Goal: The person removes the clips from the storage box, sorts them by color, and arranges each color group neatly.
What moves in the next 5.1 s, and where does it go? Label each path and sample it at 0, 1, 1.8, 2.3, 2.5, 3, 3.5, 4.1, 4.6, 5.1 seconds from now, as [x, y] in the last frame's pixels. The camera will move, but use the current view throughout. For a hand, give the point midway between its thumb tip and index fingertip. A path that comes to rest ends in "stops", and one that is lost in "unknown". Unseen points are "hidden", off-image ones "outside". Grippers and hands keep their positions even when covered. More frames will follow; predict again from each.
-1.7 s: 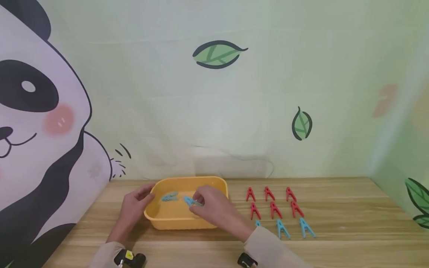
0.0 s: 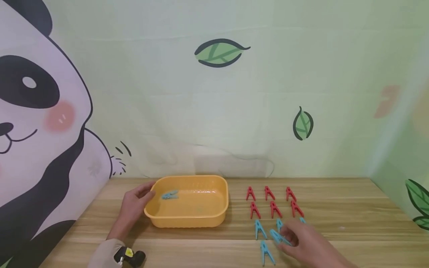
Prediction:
light blue plastic clip: [279, 238] [290, 248] stops
right hand: [270, 233] [276, 242] [248, 209] [206, 193] [196, 190] [181, 190] [178, 188] [176, 193] [176, 192] [174, 195]

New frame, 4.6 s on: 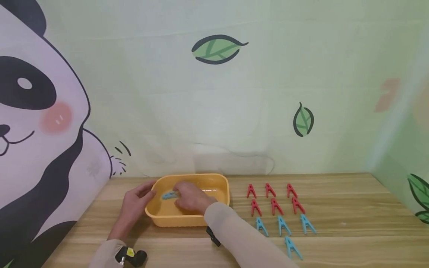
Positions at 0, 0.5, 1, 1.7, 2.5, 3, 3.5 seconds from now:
light blue plastic clip: [171, 195] [169, 197] [170, 198] [175, 191] [210, 190] [235, 196] [267, 210]
right hand: [176, 191] [174, 194] [177, 195] [181, 190] [212, 191] [235, 197] [262, 210]

